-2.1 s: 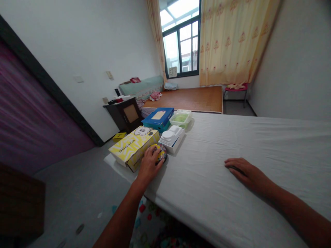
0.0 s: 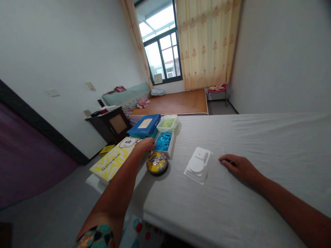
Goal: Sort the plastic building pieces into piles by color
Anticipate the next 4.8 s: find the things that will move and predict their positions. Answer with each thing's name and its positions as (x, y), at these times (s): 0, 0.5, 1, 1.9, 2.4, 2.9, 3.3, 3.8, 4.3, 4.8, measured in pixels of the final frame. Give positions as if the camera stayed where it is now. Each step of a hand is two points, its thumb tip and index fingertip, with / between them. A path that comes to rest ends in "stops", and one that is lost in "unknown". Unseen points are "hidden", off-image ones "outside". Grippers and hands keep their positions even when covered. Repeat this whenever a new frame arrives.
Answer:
white molded plastic insert: (198, 164) (198, 164) (198, 164) (198, 164) (198, 164) (198, 164) (198, 164) (210, 166) (197, 128) (196, 133)
small white cardboard box: (164, 144) (160, 143) (157, 141) (154, 135) (153, 124) (193, 127) (197, 135) stops
blue plastic building pieces: (163, 142) (161, 140) (158, 138) (172, 144) (171, 148) stops
right hand: (224, 162)/(220, 162) (224, 163)/(220, 162) (224, 163)/(220, 162) (223, 163)/(219, 163) (224, 164)/(219, 163) (224, 164)/(219, 163) (210, 170)/(205, 158) (212, 178)/(206, 163) (198, 135)/(194, 126) (194, 142)/(194, 136)

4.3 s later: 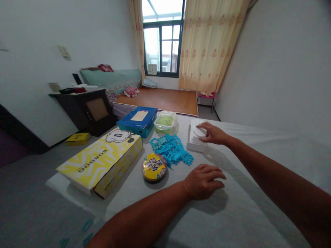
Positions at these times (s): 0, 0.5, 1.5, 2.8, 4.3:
white molded plastic insert: (199, 131) (196, 136) (183, 121) stops
small white cardboard box: (196, 138) (196, 138) (183, 123) stops
clear plastic tub: (165, 120) (165, 120) (165, 120) (167, 120) (216, 139)
left hand: (220, 187)/(221, 187) (221, 191)/(224, 192) (220, 199)/(222, 197) unknown
right hand: (201, 138)/(197, 128) (195, 145)/(194, 139) (172, 125)/(176, 124) (176, 121)/(179, 122) (229, 150)/(232, 150)

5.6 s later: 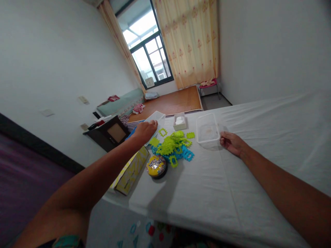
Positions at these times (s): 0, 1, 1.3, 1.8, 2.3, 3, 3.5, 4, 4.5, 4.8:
clear plastic tub: (208, 130) (215, 120) (207, 133) (210, 136) (207, 129) (161, 118) (163, 120) stops
clear plastic tub: (154, 125) (197, 140) (208, 144) (210, 144) (207, 137) (162, 124) (164, 126) stops
right hand: (220, 134)/(223, 135) (233, 127)/(237, 128) (222, 135)/(225, 136) (223, 138)/(227, 143) (218, 134)/(217, 130) (207, 141)/(206, 139) (207, 142)/(206, 144) (206, 143)/(206, 145) (187, 191)/(178, 183) (183, 176)/(178, 173)

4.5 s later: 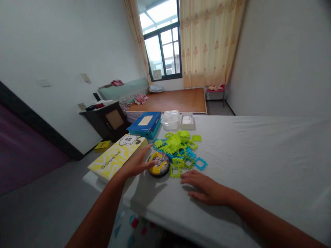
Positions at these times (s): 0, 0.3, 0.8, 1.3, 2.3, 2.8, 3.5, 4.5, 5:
round yellow tin lid: (159, 163) (160, 164) (165, 157) (208, 141) (213, 144) (212, 142) (204, 147) (198, 121) (199, 122)
round black tin base: (159, 172) (160, 172) (160, 162) (163, 141) (160, 136) (178, 138) (195, 149) (198, 127) (199, 127)
white plastic building pieces: hidden hidden hidden (165, 140) (184, 151) stops
left hand: (156, 163)/(154, 146) (160, 179)/(155, 153) (167, 171)/(159, 143) (165, 150)/(161, 128) (155, 144)/(167, 127) (176, 149)/(177, 124) (197, 161)/(198, 135) (188, 154)/(195, 151) (171, 143)/(176, 136)
right hand: (192, 198)/(182, 188) (189, 181)/(182, 176) (161, 172)/(163, 145) (200, 145)/(207, 133) (206, 149)/(213, 136) (204, 149)/(211, 134) (198, 155)/(201, 137) (197, 120)/(201, 119) (198, 147)/(197, 141)

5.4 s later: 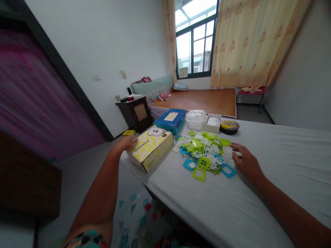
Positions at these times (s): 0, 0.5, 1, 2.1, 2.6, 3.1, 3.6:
yellow and white shoebox lid: (150, 143) (152, 144) (151, 145) (154, 152) (155, 153) (161, 150) (165, 137)
right hand: (234, 152)/(229, 145) (235, 154)/(230, 147) (233, 154)/(228, 150) (233, 157)/(226, 152) (176, 182)/(172, 160) (177, 175)/(173, 159) (177, 161)/(181, 142)

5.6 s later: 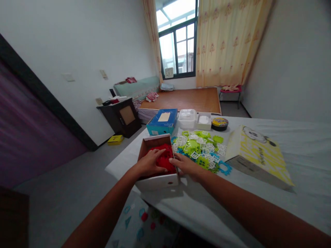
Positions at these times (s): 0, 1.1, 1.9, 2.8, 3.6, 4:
yellow and white shoebox base: (158, 162) (172, 151) (195, 115) (203, 116) (201, 115) (197, 118)
red plastic building pieces: (162, 158) (174, 151) (190, 129) (194, 138) (191, 139) (191, 139)
left hand: (166, 172)/(166, 150) (187, 156)/(186, 138) (192, 137)/(187, 123) (188, 143)/(191, 143) (174, 150)/(171, 142) (195, 187)/(203, 169)
right hand: (169, 161)/(168, 155) (189, 151)/(184, 137) (205, 136)/(209, 119) (210, 137)/(217, 121) (209, 138)/(215, 121) (209, 139)/(213, 121)

